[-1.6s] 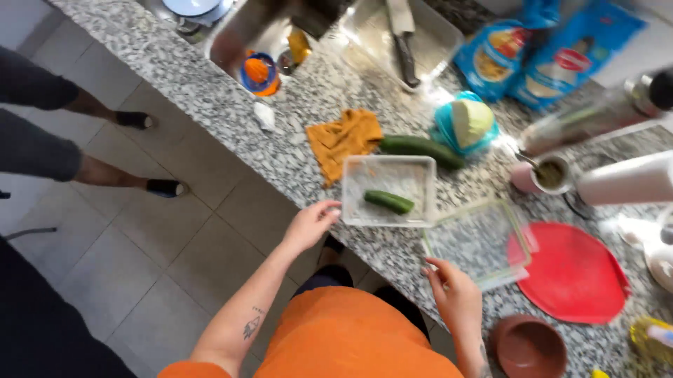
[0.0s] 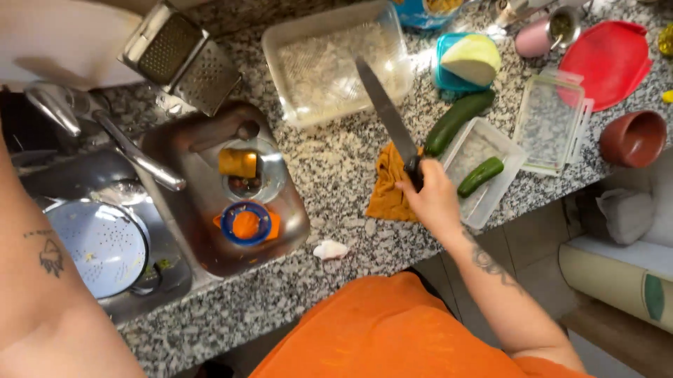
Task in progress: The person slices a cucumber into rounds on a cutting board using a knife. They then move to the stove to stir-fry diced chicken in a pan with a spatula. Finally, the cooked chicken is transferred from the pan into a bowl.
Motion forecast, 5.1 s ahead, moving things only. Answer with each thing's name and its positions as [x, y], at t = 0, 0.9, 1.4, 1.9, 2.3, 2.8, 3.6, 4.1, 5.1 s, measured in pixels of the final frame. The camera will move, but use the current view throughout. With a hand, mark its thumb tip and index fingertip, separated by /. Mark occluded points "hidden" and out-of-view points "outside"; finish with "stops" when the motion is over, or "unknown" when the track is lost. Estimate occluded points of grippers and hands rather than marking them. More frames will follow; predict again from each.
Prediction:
large kitchen knife with black handle: [391, 121] [485, 158] [569, 154] [598, 164] [623, 211] [478, 270] [463, 285] [461, 293] [466, 291]
white oval cutting board: hidden hidden [411, 241] [425, 227] stops
short cut piece of cucumber: [481, 176] [481, 176] [481, 176] [509, 149] [525, 208] [416, 233] [421, 248] [421, 248] [439, 263]
right hand: [397, 179]/[412, 169] [449, 206]/[464, 212] [537, 198]/[543, 202] [569, 201]/[589, 202] [574, 237]/[585, 243] [479, 296]/[480, 281] [457, 300]/[452, 295] [469, 319]/[465, 305] [470, 317]/[475, 304]

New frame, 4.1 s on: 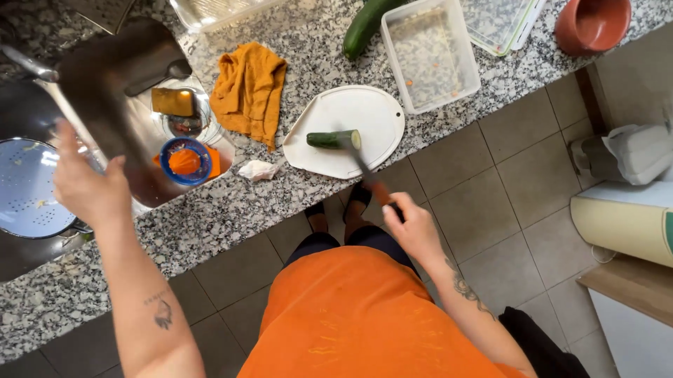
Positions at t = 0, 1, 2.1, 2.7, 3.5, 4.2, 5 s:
large kitchen knife with black handle: [368, 176] [366, 169] [363, 160] [383, 144] [394, 143] [379, 136] [372, 130]
short cut piece of cucumber: [333, 140] [346, 149] [341, 151] [332, 145] [334, 143] [360, 126] [358, 127]
left hand: [123, 158]/[78, 132] [344, 164]/[339, 148] [342, 163]/[336, 149] [340, 152]/[327, 135] [334, 160]/[332, 139] [361, 131]/[364, 121] [359, 133]/[363, 122]
right hand: [387, 210]/[388, 201] [390, 210]/[392, 193] [390, 193]/[384, 175] [400, 168]/[402, 146] [405, 179]/[409, 178] [393, 171]/[400, 163] [383, 159]/[391, 160]

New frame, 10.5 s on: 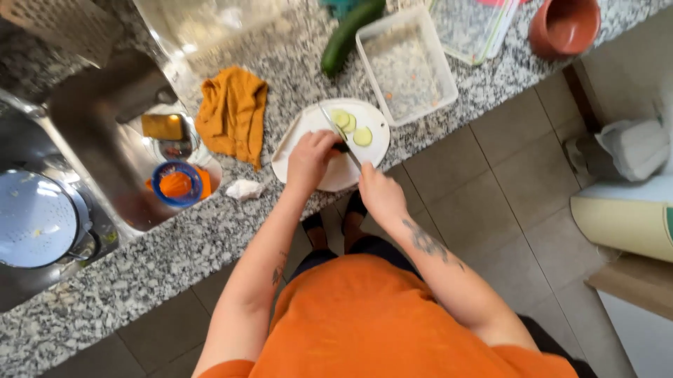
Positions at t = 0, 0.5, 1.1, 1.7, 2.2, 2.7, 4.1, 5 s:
large kitchen knife with black handle: [350, 150] [347, 138] [347, 145] [341, 134] [342, 145] [341, 144] [340, 150] [339, 144]
right hand: [359, 171]/[365, 175] [361, 169]/[368, 171] [357, 170]/[363, 172] [353, 160]/[359, 161] [355, 169]/[362, 171] [351, 168]/[358, 170] [352, 173]/[357, 176] [349, 167]/[355, 170]

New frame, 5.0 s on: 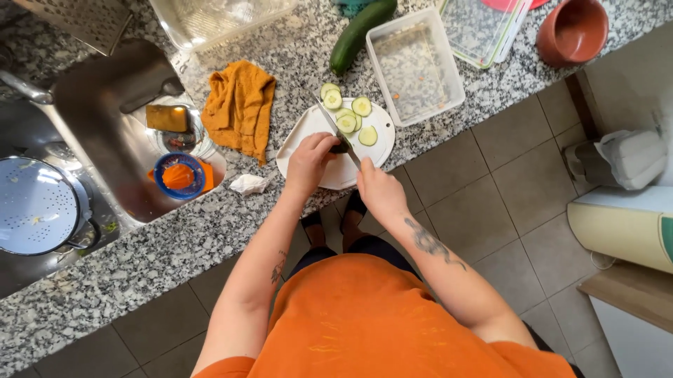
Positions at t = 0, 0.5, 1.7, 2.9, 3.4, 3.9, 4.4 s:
large kitchen knife with black handle: [347, 146] [340, 139] [335, 133] [349, 144] [346, 135] [346, 150] [346, 142]

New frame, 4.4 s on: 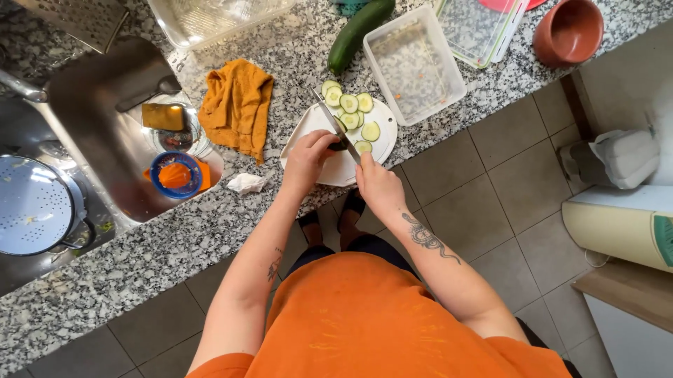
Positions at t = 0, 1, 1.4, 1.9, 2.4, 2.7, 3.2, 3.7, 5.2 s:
large kitchen knife with black handle: [345, 140] [340, 138] [348, 133] [349, 135] [345, 137] [341, 127] [348, 138] [337, 121] [357, 124]
left hand: [337, 149]/[339, 139] [336, 150]/[338, 139] [339, 149]/[342, 137] [338, 151]/[342, 137] [337, 151]/[342, 137] [337, 149]/[340, 135] [337, 149]/[339, 135] [337, 148]/[339, 134] [325, 155]/[325, 137]
right hand: [358, 168]/[365, 167] [353, 164]/[359, 161] [363, 162]/[370, 153] [357, 164]/[364, 162] [352, 161]/[358, 162] [351, 155]/[357, 157] [359, 167]/[365, 168] [348, 155]/[354, 155] [367, 163]/[376, 155]

